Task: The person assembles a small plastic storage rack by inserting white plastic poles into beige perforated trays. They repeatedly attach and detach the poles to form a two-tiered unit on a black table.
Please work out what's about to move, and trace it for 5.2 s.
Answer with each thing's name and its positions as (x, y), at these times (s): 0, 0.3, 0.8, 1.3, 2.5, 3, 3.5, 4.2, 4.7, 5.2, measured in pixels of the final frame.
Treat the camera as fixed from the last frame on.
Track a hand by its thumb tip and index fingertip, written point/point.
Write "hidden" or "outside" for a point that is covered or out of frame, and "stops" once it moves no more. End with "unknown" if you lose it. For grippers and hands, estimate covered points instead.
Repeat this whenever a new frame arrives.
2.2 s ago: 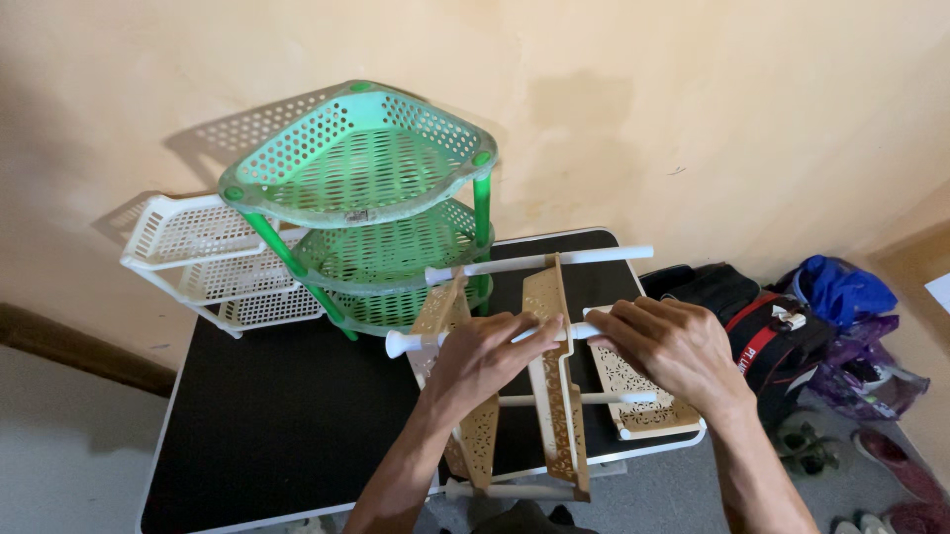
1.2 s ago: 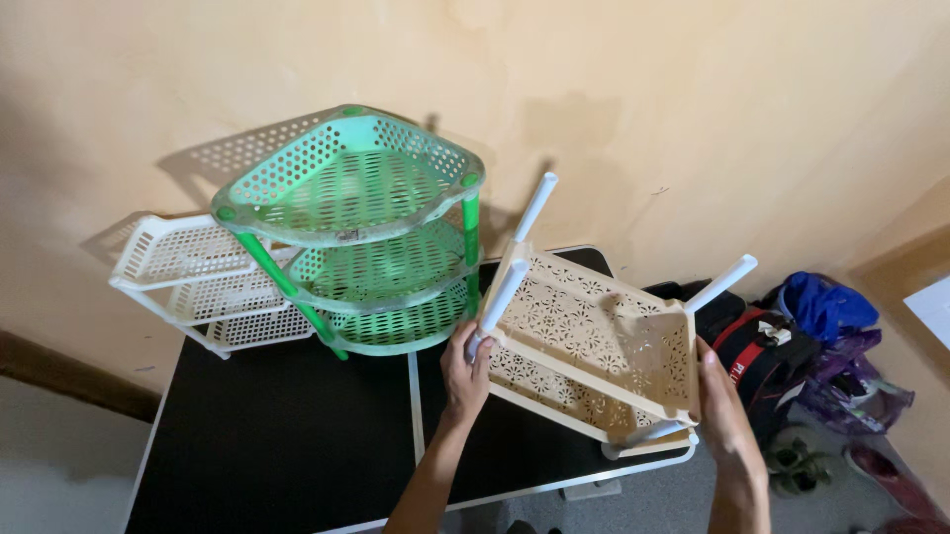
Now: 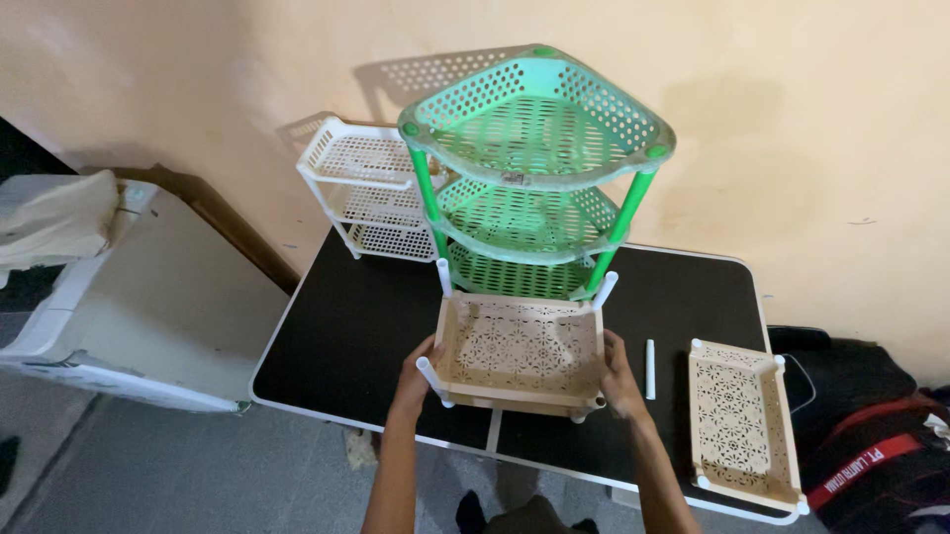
two-tier beige rack with white poles: (520, 353) (508, 356) (507, 362) (507, 362) (507, 362) (507, 362) (507, 362) (506, 356) (511, 382) (617, 418)
short white plastic pole: (650, 369) (650, 369) (650, 369) (650, 369) (696, 356) (694, 296) (540, 326) (584, 366) (605, 381) (740, 423)
left hand: (444, 343)/(446, 333) (435, 346)/(439, 338) (383, 338)/(385, 328) (649, 339)/(648, 325) (701, 367)/(694, 364) (688, 316)/(683, 294) (539, 346)/(528, 327) (515, 387)/(528, 408) (516, 403)/(524, 398) (604, 426)/(620, 435)
right hand: (593, 356)/(600, 329) (576, 359)/(583, 332) (606, 358)/(621, 333) (759, 407)/(771, 385) (700, 364)/(705, 352) (691, 311)/(692, 289) (534, 341)/(535, 325) (581, 373)/(568, 352) (591, 386)/(587, 373) (713, 420)/(717, 415)

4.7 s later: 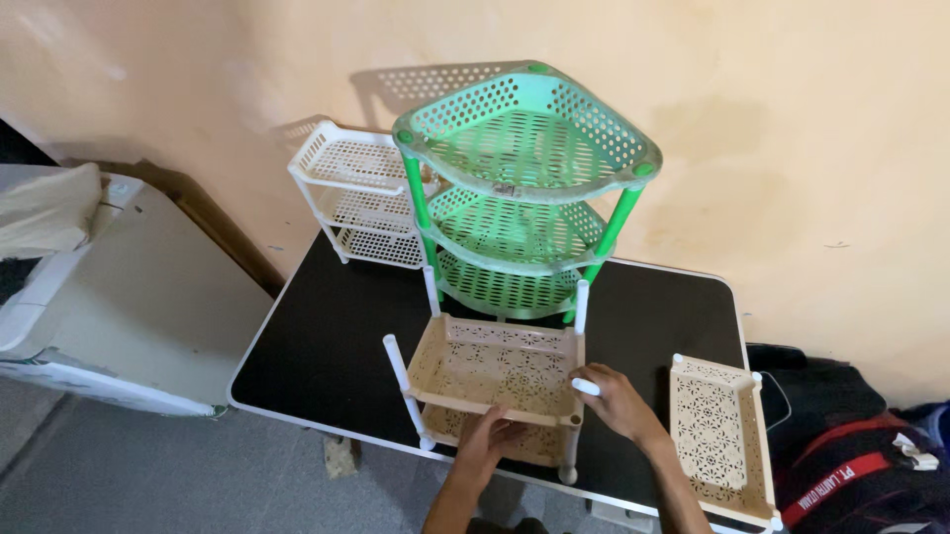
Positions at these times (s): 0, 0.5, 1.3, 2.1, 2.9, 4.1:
two-tier beige rack with white poles: (494, 386) (598, 423) (727, 428) (575, 399) (544, 402) (541, 415)
short white plastic pole: (586, 387) (718, 430) (760, 486) (578, 406) (619, 343) (627, 368)
left hand: (499, 407)/(507, 402) (584, 430)/(600, 440) (684, 373)/(677, 374) (547, 370)/(557, 334) (551, 353)/(568, 319) (578, 378)/(584, 348)
right hand: (573, 391)/(570, 379) (688, 426)/(693, 422) (760, 497)/(760, 461) (564, 410)/(585, 391) (622, 355)/(614, 326) (612, 380)/(611, 360)

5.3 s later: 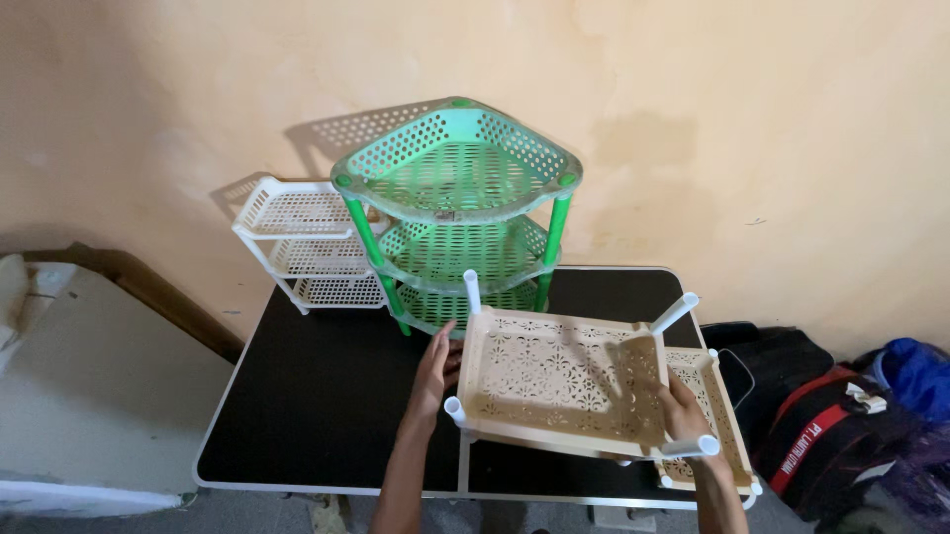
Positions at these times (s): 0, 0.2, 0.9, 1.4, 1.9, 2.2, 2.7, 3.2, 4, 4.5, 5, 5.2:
two-tier beige rack with white poles: (561, 381) (568, 387) (538, 376) (442, 375) (440, 386) (437, 389) (417, 392) stops
short white plastic pole: (473, 292) (475, 304) (452, 302) (347, 316) (358, 322) stops
beige perforated tray: (705, 415) (705, 415) (705, 415) (705, 415) (705, 415) (705, 415) (705, 415) (705, 415) (700, 406) (699, 384) (655, 314) (628, 316)
left hand: (450, 337)/(453, 322) (484, 369)/(476, 341) (454, 375)/(456, 356) (350, 392)/(353, 371) (332, 386)/(359, 371) (333, 390)/(349, 376) (362, 359)/(370, 346) (696, 375)/(701, 374) (675, 405)/(662, 393) (678, 378)/(667, 380) (614, 327)/(603, 337) (581, 340)/(577, 343)
right hand: (655, 386)/(653, 368) (658, 384)/(656, 366) (623, 371)/(616, 363) (506, 359)/(498, 353) (499, 372)/(495, 364) (502, 379)/(496, 373) (563, 352)/(564, 335) (747, 408)/(748, 393) (761, 421)/(766, 415) (761, 405)/(766, 405) (728, 349)/(731, 341) (705, 350)/(708, 341)

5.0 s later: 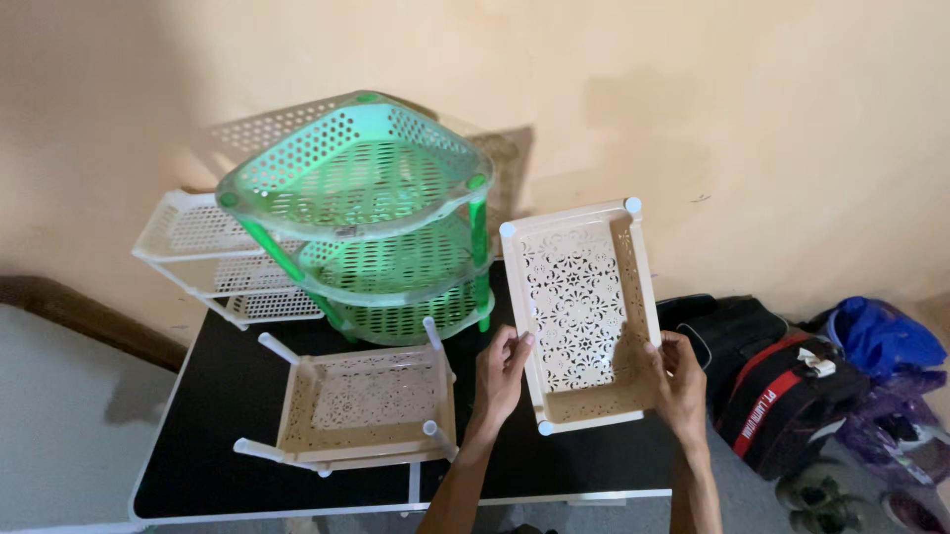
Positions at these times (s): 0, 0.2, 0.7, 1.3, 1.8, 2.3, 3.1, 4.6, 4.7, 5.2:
beige perforated tray: (580, 316) (549, 323) (436, 354) (429, 393) (447, 378) (420, 414) (555, 383) (466, 491) (474, 491) (524, 422)
left hand: (530, 338)/(523, 349) (494, 357)/(493, 358) (285, 386)/(353, 359) (298, 412)/(323, 393) (298, 392)/(324, 383) (336, 417)/(328, 366) (368, 418)/(431, 391) (405, 434)/(414, 418) (405, 426)/(412, 395) (325, 417)/(370, 391)
right hand: (651, 349)/(656, 340) (621, 357)/(626, 346) (504, 388)/(504, 377) (530, 373)/(524, 344) (544, 384)/(539, 358) (564, 429)/(527, 410) (650, 400)/(620, 363) (408, 520)/(395, 425) (410, 520)/(400, 419) (579, 385)/(613, 332)

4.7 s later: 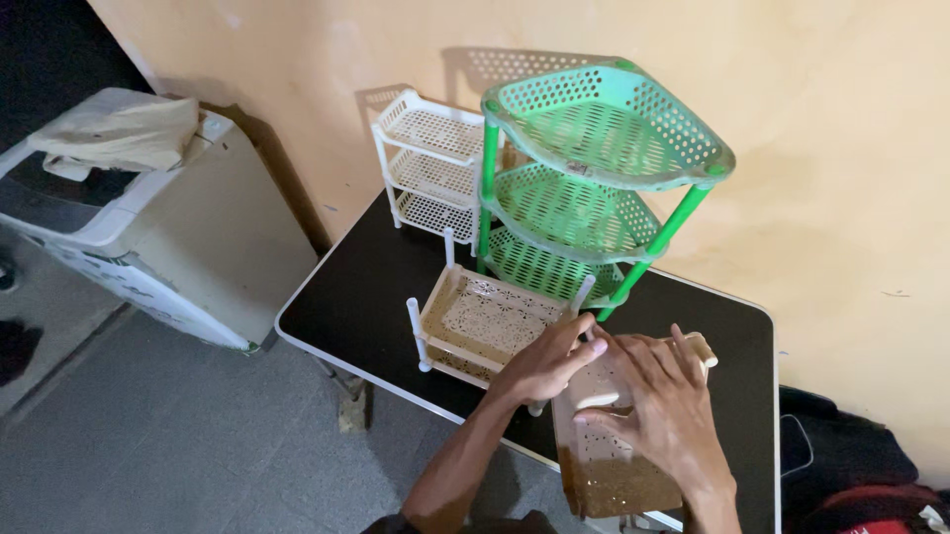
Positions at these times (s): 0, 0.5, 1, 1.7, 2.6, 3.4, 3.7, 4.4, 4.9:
two-tier beige rack with white poles: (493, 326) (493, 326) (493, 326) (493, 326) (516, 354) (640, 413) (648, 405) (625, 415) (615, 428)
short white plastic pole: (450, 246) (450, 246) (450, 246) (450, 246) (485, 245) (715, 252) (723, 249) (678, 262) (665, 281)
beige perforated tray: (623, 430) (690, 396) (685, 381) (624, 373) (702, 346) outside (940, 439) (893, 445) (889, 473)
left hand: (602, 342)/(594, 326) (523, 306)/(554, 307) (583, 363)/(562, 305) (493, 355)/(481, 325) (459, 330)/(453, 318) (677, 352)/(678, 320) (696, 361)/(701, 328) (670, 371)/(680, 330) (671, 383)/(677, 340)
right hand: (578, 419)/(605, 333) (795, 380)/(853, 350) (823, 379)/(851, 376) (555, 370)/(573, 291) (616, 322)/(651, 250) (835, 373)/(907, 303) (817, 372)/(907, 312) (778, 371)/(851, 319) (765, 381)/(828, 332)

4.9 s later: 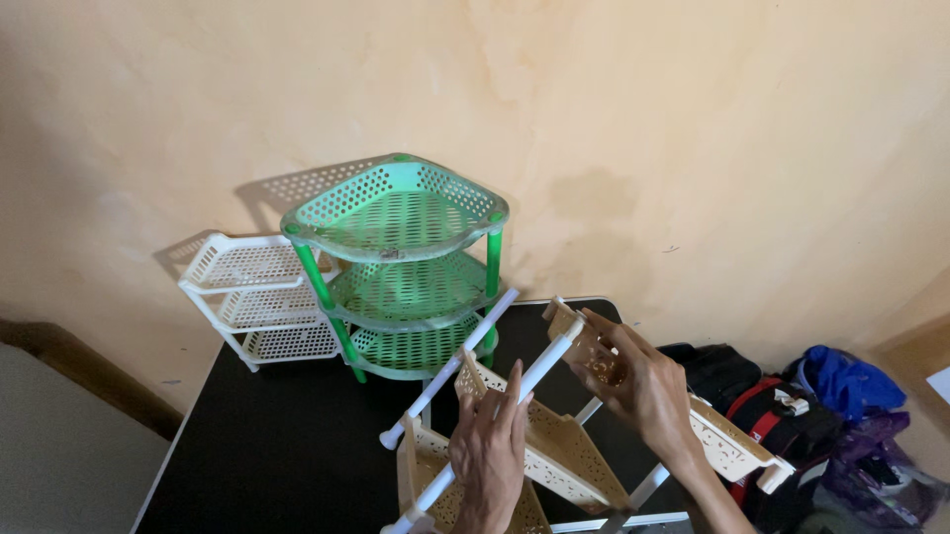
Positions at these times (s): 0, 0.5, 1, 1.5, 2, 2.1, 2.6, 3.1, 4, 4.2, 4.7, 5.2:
two-tier beige rack with white poles: (517, 463) (515, 465) (510, 445) (526, 442) (525, 429) (525, 422) (527, 426) (526, 437) (523, 434) (528, 440) (521, 448) (515, 449)
short white plastic pole: (491, 319) (495, 324) (528, 337) (544, 352) (550, 348) (551, 341) (544, 355) (550, 369) (547, 381) (545, 389) (553, 385) (561, 382)
beige perforated tray: (668, 396) (664, 410) (655, 448) (667, 455) (670, 451) (669, 452) (656, 424) (635, 413) (630, 404) (630, 411) stops
left hand: (526, 402)/(513, 365) (525, 413)/(514, 374) (553, 464)/(551, 443) (574, 501)/(564, 479) (558, 473)/(552, 442) (553, 455)/(541, 418) (532, 368)/(527, 346) (545, 382)/(538, 368) (539, 394)/(528, 383) (539, 400)/(528, 391) (546, 396)/(537, 385) (555, 397)/(546, 376)
right hand: (574, 368)/(591, 314) (577, 385)/(585, 332) (607, 324)/(592, 327) (601, 350)/(594, 334) (617, 342)/(608, 337) (615, 341)/(607, 336) (599, 342)/(593, 334) (587, 365)/(580, 346) (584, 387)/(580, 360) (576, 397)/(573, 367) (585, 382)/(580, 366) (585, 380)/(582, 359)

